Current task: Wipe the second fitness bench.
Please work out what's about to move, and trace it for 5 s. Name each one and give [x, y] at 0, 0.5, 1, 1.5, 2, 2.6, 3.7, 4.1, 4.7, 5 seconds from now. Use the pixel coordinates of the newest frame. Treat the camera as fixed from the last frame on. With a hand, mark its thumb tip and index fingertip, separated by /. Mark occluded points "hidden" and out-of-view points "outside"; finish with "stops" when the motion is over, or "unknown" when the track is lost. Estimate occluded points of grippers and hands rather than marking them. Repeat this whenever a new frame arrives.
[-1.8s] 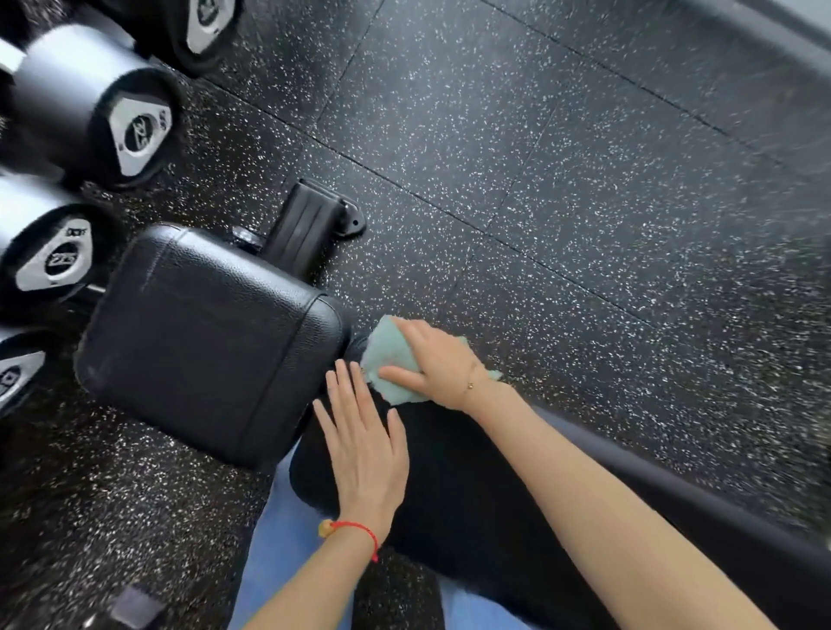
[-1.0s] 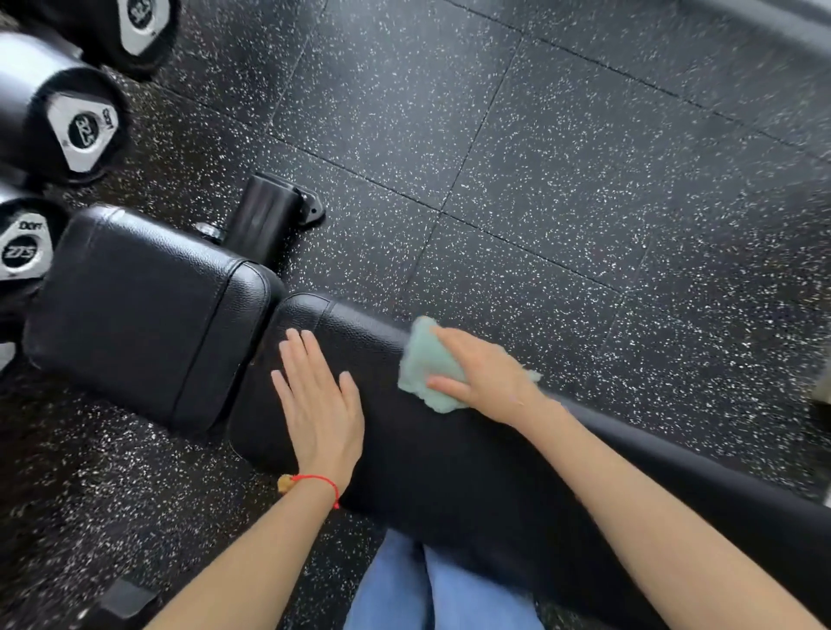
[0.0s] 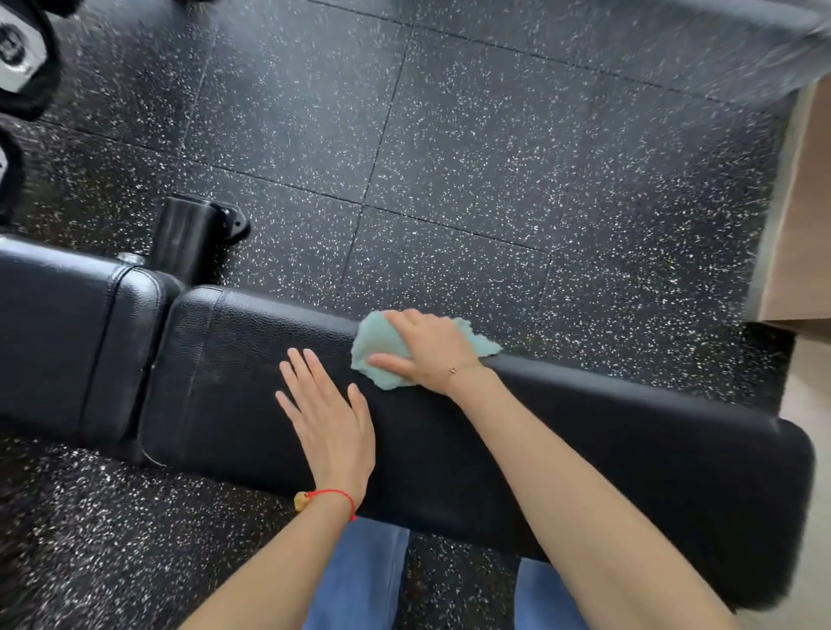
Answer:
light green towel: [393, 348] [716, 427] [776, 457] [773, 487] [769, 529] [684, 592] [642, 560] [734, 591] [695, 472] [627, 511]
left hand: [344, 390]/[302, 360] [569, 417]/[527, 381] [693, 471]/[695, 421] [697, 477]/[703, 428] [700, 483]/[702, 432] [585, 505]/[584, 462] [565, 514]/[567, 462] [553, 501]/[553, 458] [520, 498]/[506, 443] [523, 504]/[503, 448]
right hand: [372, 357]/[388, 313] [708, 435]/[690, 389] [782, 459]/[790, 427] [775, 493]/[792, 466] [778, 540]/[780, 511] [625, 596]/[649, 561] [575, 573]/[605, 535] [676, 585]/[708, 539] [641, 465]/[668, 420] [583, 529]/[576, 489]

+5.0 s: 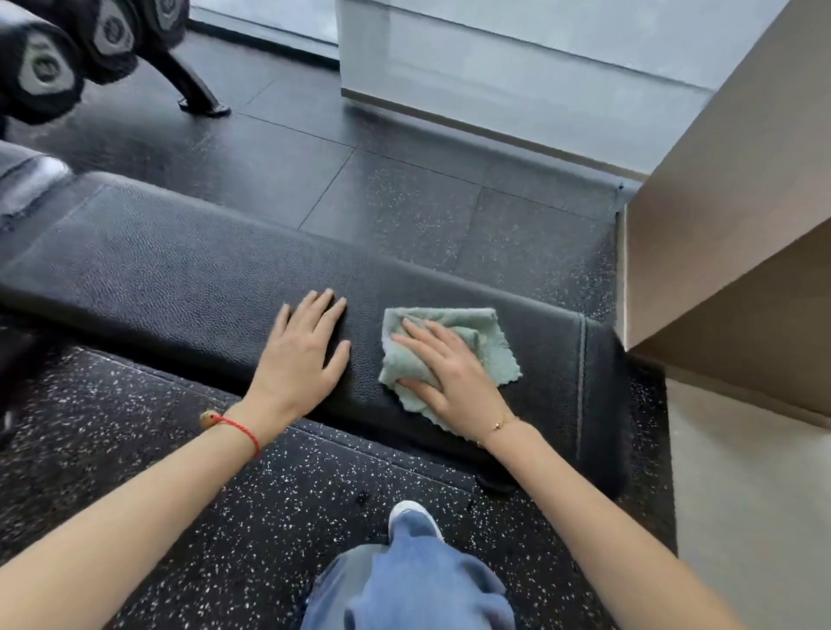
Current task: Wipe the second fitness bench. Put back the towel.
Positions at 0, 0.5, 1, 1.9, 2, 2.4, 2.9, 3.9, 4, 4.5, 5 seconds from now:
light green towel: [445, 353] [454, 204] hidden hidden hidden hidden hidden hidden hidden hidden hidden
left hand: [345, 343]/[338, 305] [77, 140]/[119, 154] unknown
right hand: [405, 375]/[398, 331] [470, 231]/[450, 168] unknown

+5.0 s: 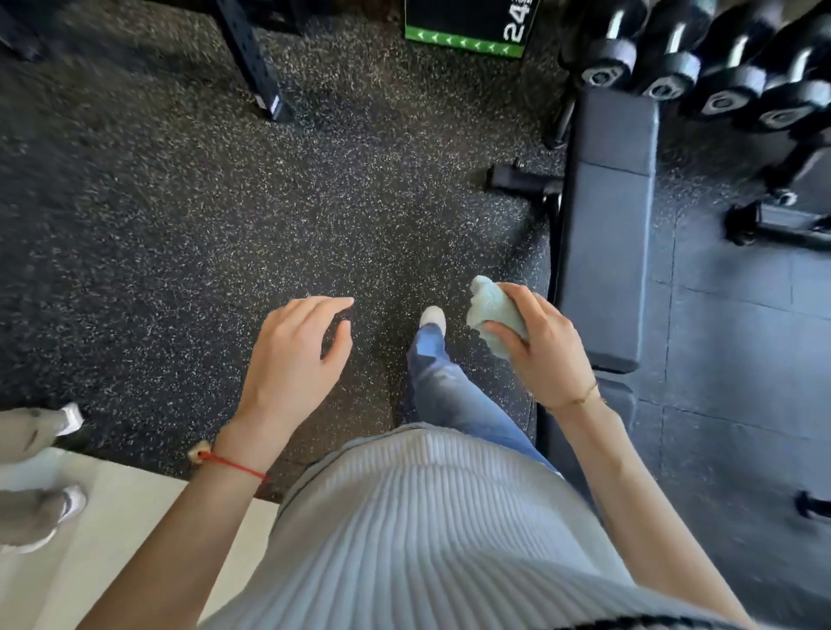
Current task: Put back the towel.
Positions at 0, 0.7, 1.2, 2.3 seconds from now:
light green towel: [493, 313] [518, 24] outside outside
left hand: [341, 324]/[346, 303] outside outside outside
right hand: [488, 320]/[499, 290] [514, 24]/[522, 13] outside outside

